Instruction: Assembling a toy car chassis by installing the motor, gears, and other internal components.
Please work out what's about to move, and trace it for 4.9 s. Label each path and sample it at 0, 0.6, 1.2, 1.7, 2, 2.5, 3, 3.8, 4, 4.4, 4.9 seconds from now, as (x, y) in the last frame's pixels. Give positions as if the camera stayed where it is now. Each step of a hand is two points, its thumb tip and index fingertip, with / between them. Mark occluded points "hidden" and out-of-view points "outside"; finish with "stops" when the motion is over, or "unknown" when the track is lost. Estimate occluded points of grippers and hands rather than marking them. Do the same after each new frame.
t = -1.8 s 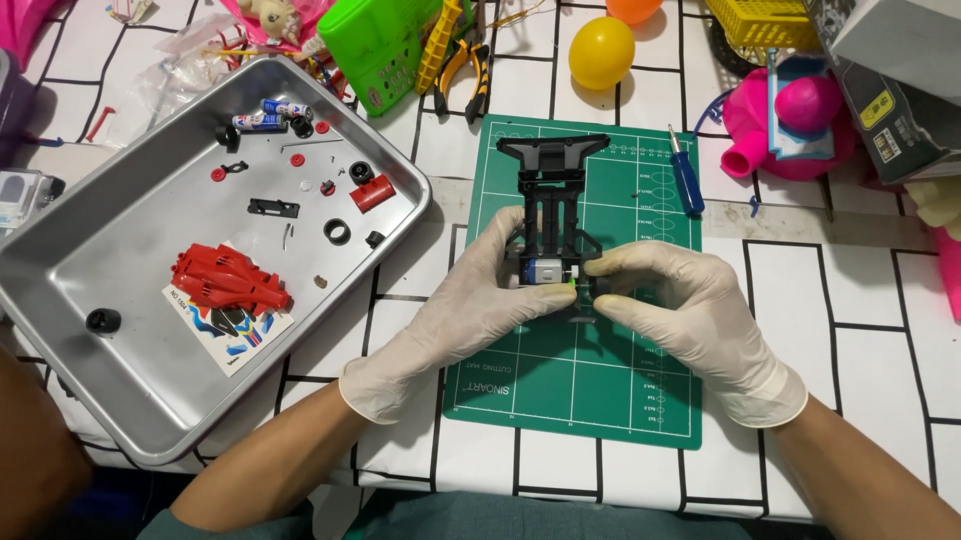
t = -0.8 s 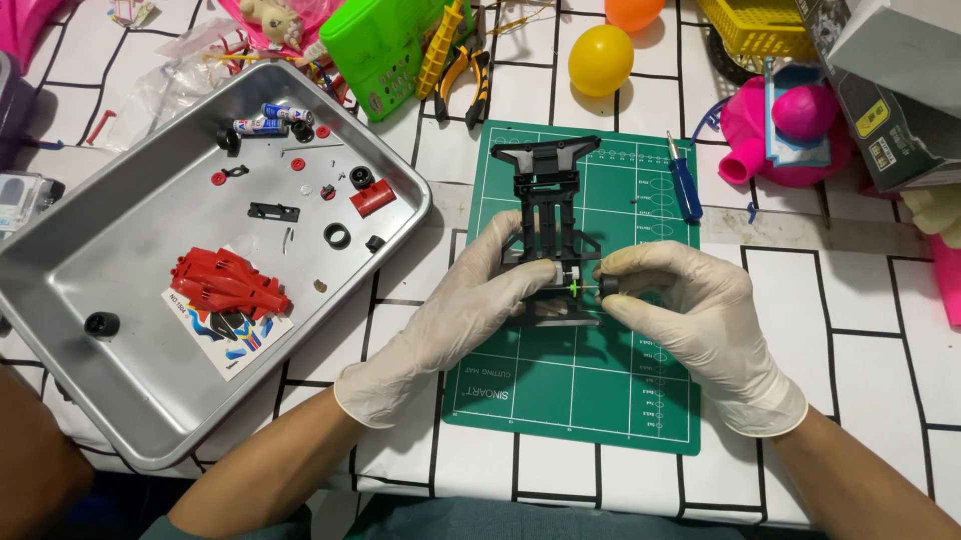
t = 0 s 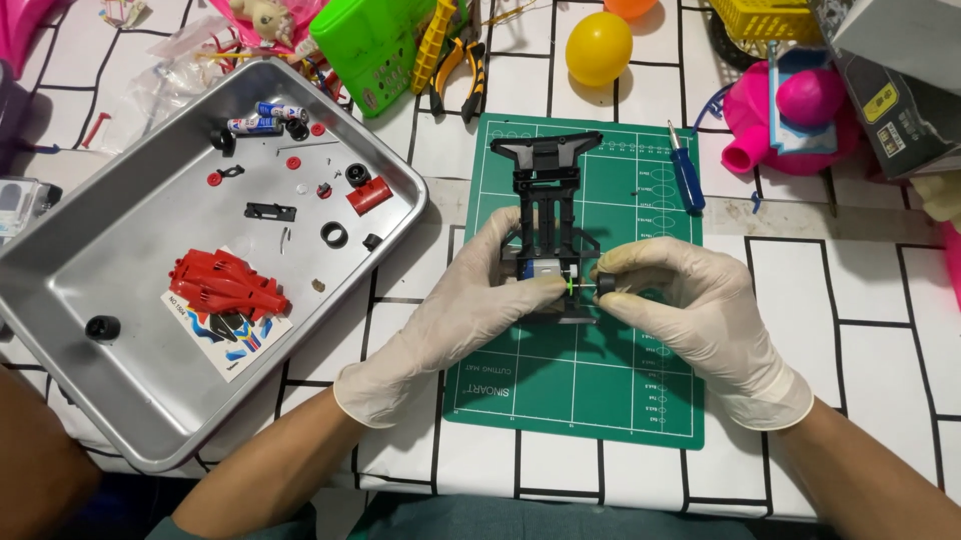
black wheel on axle: (605, 283) (602, 292) (599, 294) (597, 289) (600, 286) (595, 287) (606, 276) (605, 284) (601, 289) (596, 293) (590, 297)
left hand: (565, 280)/(558, 234) (564, 293)/(553, 238) (566, 294)/(547, 244) (566, 292)/(547, 242) (573, 295)/(549, 236) (571, 298)/(548, 238) (542, 252)/(550, 230) (569, 284)/(564, 239) (577, 304)/(554, 240) (574, 304)/(550, 242) (583, 307)/(560, 247)
right hand: (601, 303)/(604, 268) (598, 313)/(600, 272) (598, 316)/(602, 275) (593, 313)/(601, 277) (594, 307)/(607, 274) (588, 308)/(599, 276) (595, 298)/(604, 259) (597, 308)/(603, 270) (592, 314)/(599, 273) stops

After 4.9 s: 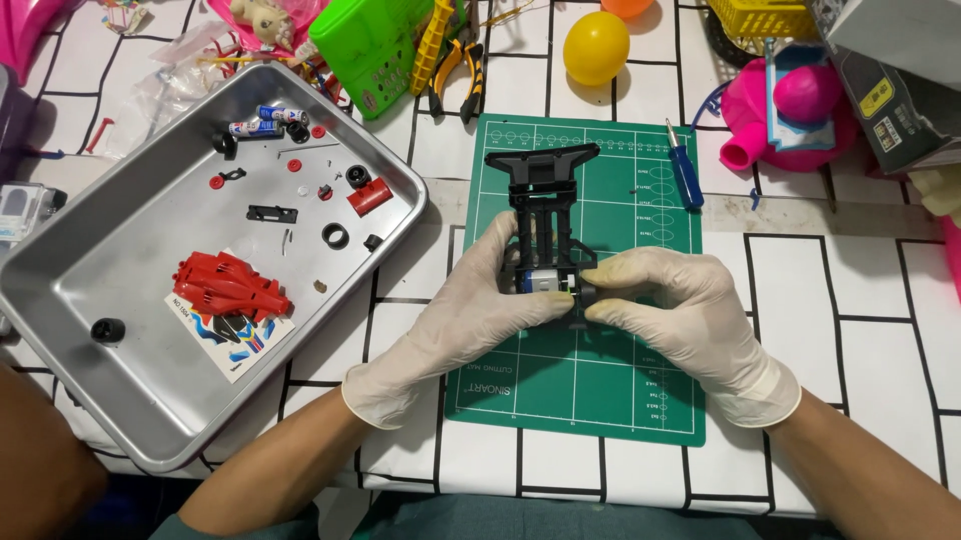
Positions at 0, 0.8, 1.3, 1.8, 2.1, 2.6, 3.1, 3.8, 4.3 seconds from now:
black toy car chassis with motor: (544, 235) (543, 238) (543, 237) (548, 228) (554, 234) (565, 243) (566, 236) (563, 249) (562, 249)
black wheel on axle: (589, 294) (587, 297) (585, 294) (593, 278) (596, 278) (608, 289) (601, 286) stops
left hand: (581, 303)/(558, 244) (584, 307)/(562, 244) (581, 307)/(558, 247) (571, 267)/(557, 240) (573, 261)/(564, 218) (583, 287)/(562, 236) (559, 275)/(534, 192) (518, 294)/(517, 253) (523, 299)/(527, 282)
right hand: (587, 314)/(593, 281) (583, 316)/(591, 286) (578, 316)/(586, 282) (589, 295)/(594, 249) (591, 300)/(606, 246) (584, 326)/(602, 193) (586, 317)/(589, 226) (605, 306)/(599, 233) (609, 303)/(599, 258)

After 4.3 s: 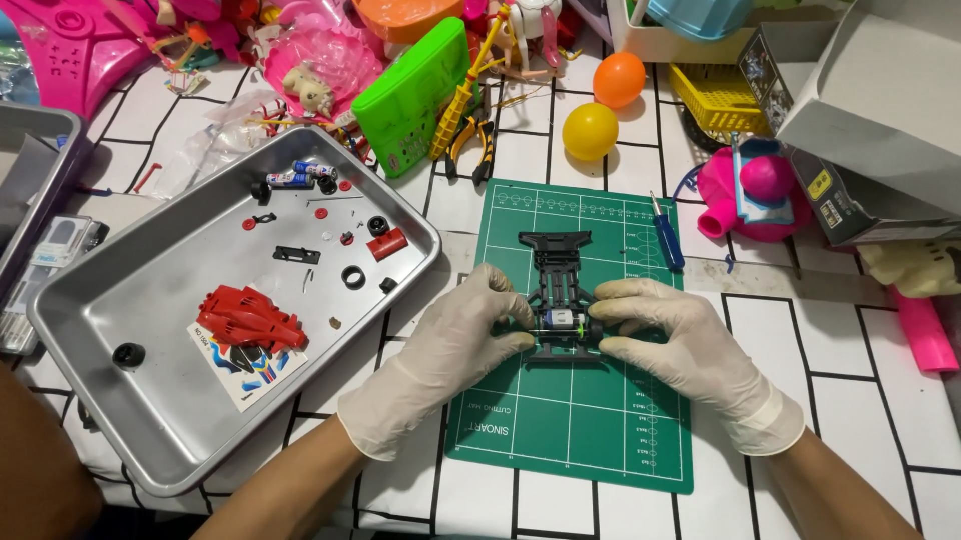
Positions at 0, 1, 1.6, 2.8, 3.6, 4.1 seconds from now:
left hand: (524, 342)/(528, 325) (529, 339)/(532, 332) (519, 284)/(501, 297) (307, 233)/(311, 218) (312, 237)/(330, 236) (315, 228)/(329, 229)
right hand: (602, 347)/(593, 306) (603, 347)/(592, 311) (622, 314)/(619, 287) (618, 319)/(613, 302) stops

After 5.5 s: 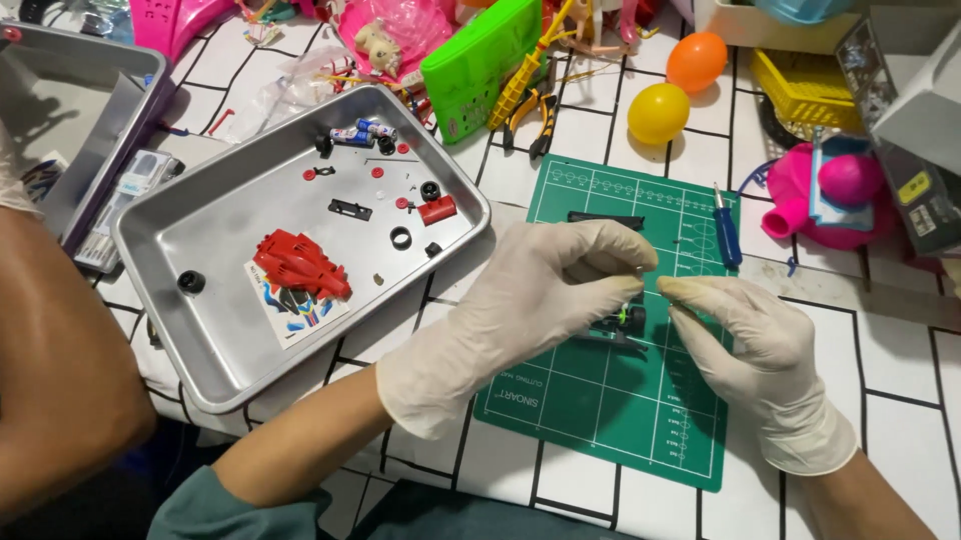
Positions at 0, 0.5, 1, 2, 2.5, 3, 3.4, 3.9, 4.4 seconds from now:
small metal contact strip: (646, 273) (635, 229) (602, 214) hidden hidden hidden hidden hidden hidden
left hand: (643, 286)/(653, 271) (644, 235)/(641, 210) (621, 226)/(618, 198) (578, 259)/(582, 225) (582, 261)/(595, 240) (584, 262)/(599, 242) (585, 247)/(600, 228) (407, 184)/(396, 196) (407, 186)/(413, 189)
right hand: (673, 305)/(668, 284) (636, 247)/(651, 219) (608, 226)/(621, 199) (615, 238)/(599, 238) (618, 244)/(600, 238) (619, 246)/(600, 241) (625, 236)/(609, 225) (722, 282)/(712, 263) (735, 277)/(727, 265)

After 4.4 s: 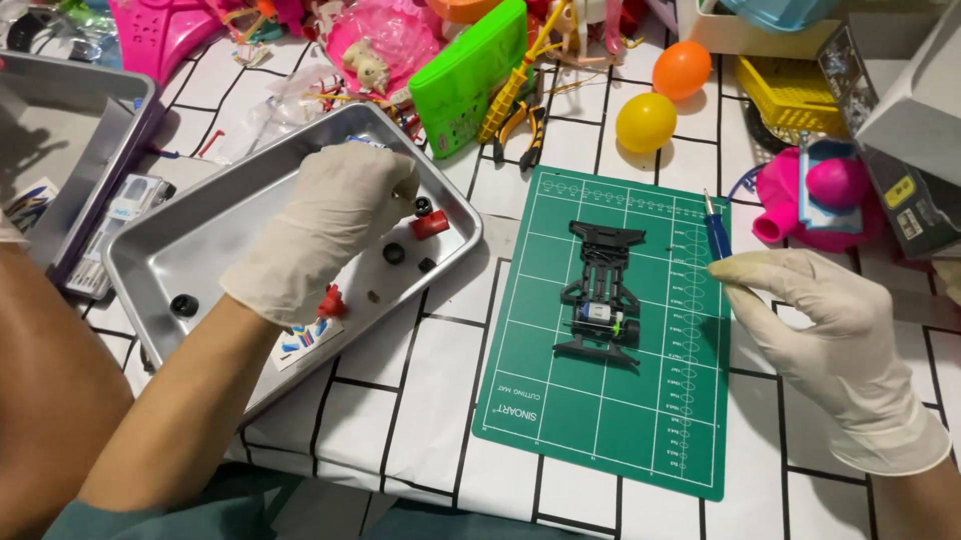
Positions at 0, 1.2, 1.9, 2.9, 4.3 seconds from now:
small black plastic clip: hidden (615, 235) (611, 235) (602, 254) (596, 251)
left hand: (398, 202)/(404, 204) (588, 232)/(605, 228) (590, 235)/(601, 224) (579, 283)/(590, 251) (583, 251)/(562, 200)
right hand: (727, 284)/(718, 273) (634, 243)/(632, 233) (628, 241)/(625, 228) (616, 256)/(613, 249) (608, 247)/(606, 249)

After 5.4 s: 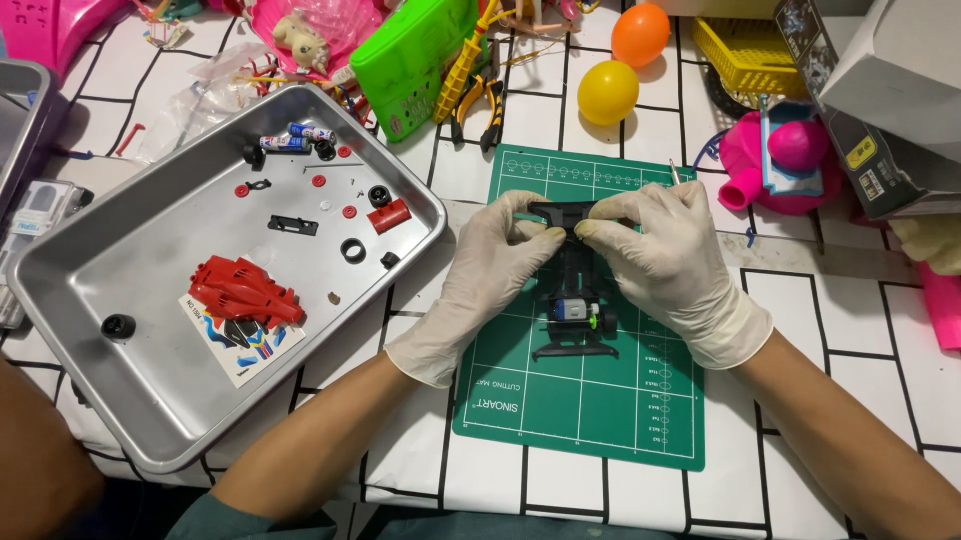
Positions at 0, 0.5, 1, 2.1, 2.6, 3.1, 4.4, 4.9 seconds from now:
small red curved cover: (389, 216) (389, 216) (389, 216) (389, 216) (389, 216) (389, 216) (373, 197) (352, 193)
left hand: (567, 239)/(556, 217) (564, 241)/(556, 218) (562, 238)/(556, 211) (562, 242)/(546, 208) (559, 227)/(546, 195) (531, 194)/(533, 180) (352, 207)/(362, 204) (319, 202)/(338, 186)
right hand: (589, 219)/(584, 228) (587, 236)/(595, 204) (580, 246)/(586, 210) (584, 249)/(580, 221) (590, 243)/(587, 214) (629, 216)/(618, 185) (670, 192)/(665, 156) (671, 189)/(667, 156)

